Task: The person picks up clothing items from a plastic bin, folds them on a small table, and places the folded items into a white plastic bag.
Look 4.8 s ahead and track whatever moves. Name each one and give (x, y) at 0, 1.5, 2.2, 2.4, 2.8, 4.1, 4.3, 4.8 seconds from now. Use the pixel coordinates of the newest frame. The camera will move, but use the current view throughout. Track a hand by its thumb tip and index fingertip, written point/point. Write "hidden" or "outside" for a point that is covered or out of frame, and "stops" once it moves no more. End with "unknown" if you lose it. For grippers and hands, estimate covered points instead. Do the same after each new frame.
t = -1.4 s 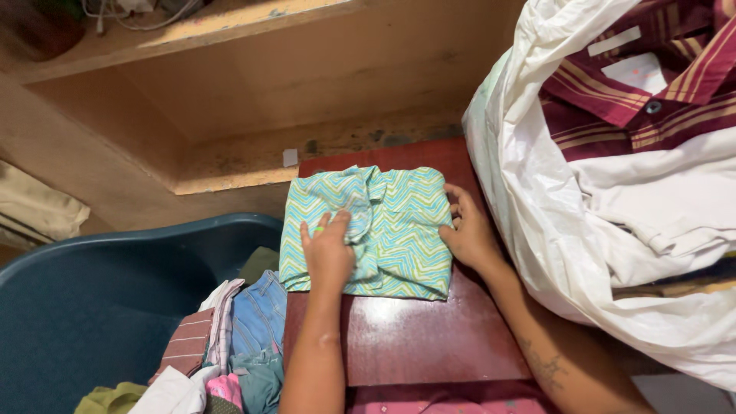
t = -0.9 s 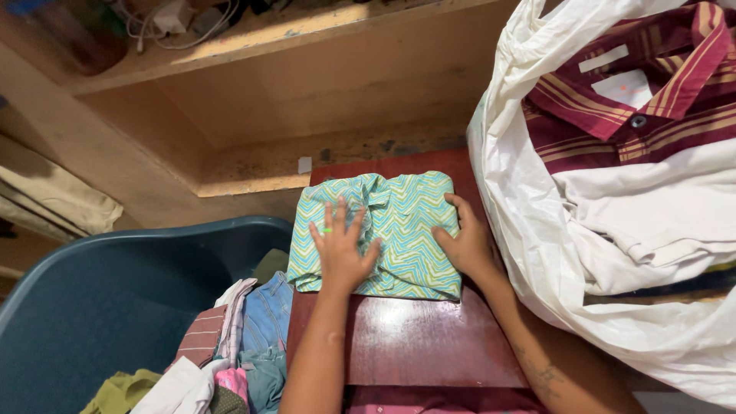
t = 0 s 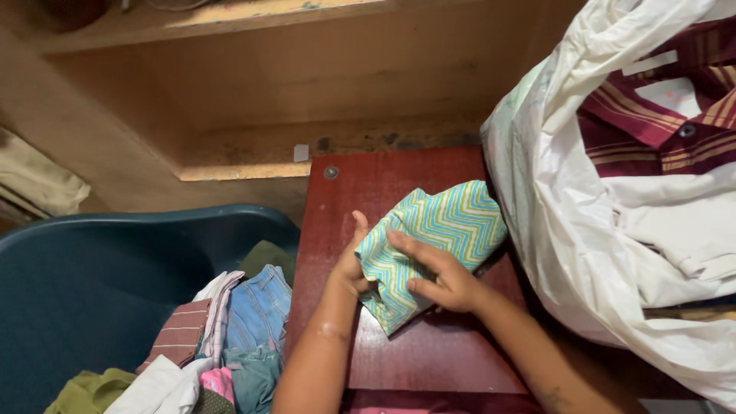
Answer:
green and blue zigzag-patterned garment: (428, 247) (407, 256) (413, 265) (409, 260) (412, 265) (403, 227) (397, 227) (396, 230)
left hand: (354, 214)/(409, 225) (453, 267)/(427, 214) (426, 230)/(393, 212) (418, 229)/(385, 223) (412, 238)/(386, 232) (369, 203)/(359, 202) (360, 201)/(362, 206) (364, 208)/(360, 203)
right hand: (413, 280)/(398, 232) (413, 262)/(405, 227) (418, 254)/(435, 204) (423, 240)/(445, 197) (430, 224)/(448, 198) (402, 274)/(395, 238) (426, 247)/(412, 224) (412, 296)/(396, 271)

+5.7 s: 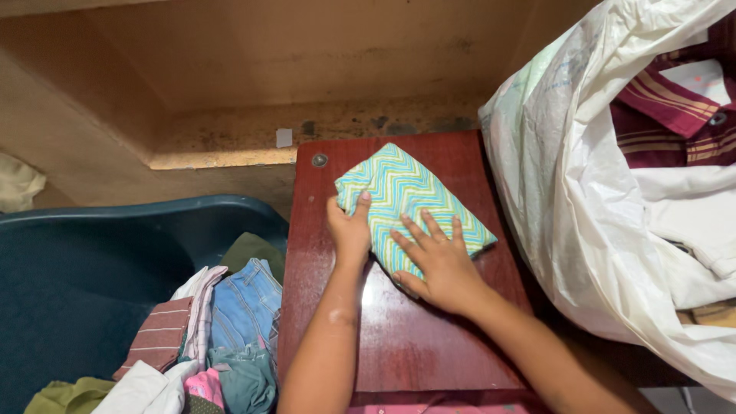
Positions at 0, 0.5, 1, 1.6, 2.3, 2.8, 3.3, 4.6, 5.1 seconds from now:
green and blue zigzag-patterned garment: (408, 213) (412, 211) (415, 206) (428, 201) (419, 191) (382, 179) (489, 62) outside outside
white plastic bag: (615, 190) (615, 190) (615, 190) (615, 190) (615, 190) (615, 190) (615, 190) (615, 190) (684, 162)
left hand: (366, 192)/(355, 194) (398, 204)/(388, 190) (373, 193)/(325, 181) (413, 214)/(382, 195) (410, 208)/(369, 180) (394, 199)/(338, 169) (512, 223)/(344, 119) outside outside
right hand: (395, 271)/(395, 223) (400, 277)/(396, 232) (407, 268)/(406, 224) (413, 260)/(423, 205) (413, 255)/(432, 197) (469, 314)/(472, 248) outside outside outside

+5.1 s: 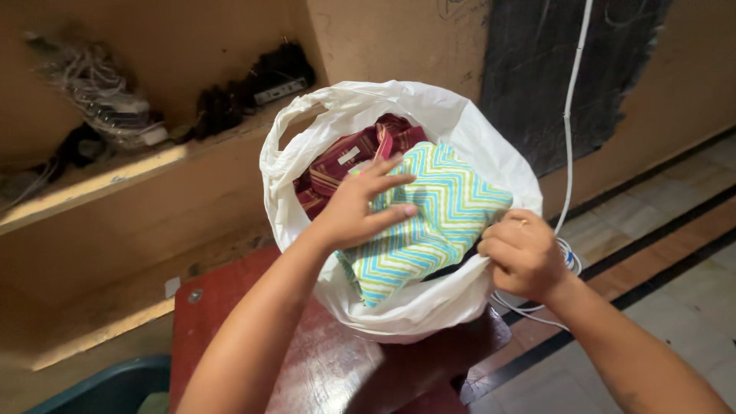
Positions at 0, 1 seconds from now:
green and blue zigzag-patterned garment: (423, 221) (404, 229)
left hand: (410, 212)/(409, 185) (415, 276)/(423, 196)
right hand: (489, 254)/(480, 249) (461, 223)/(451, 216)

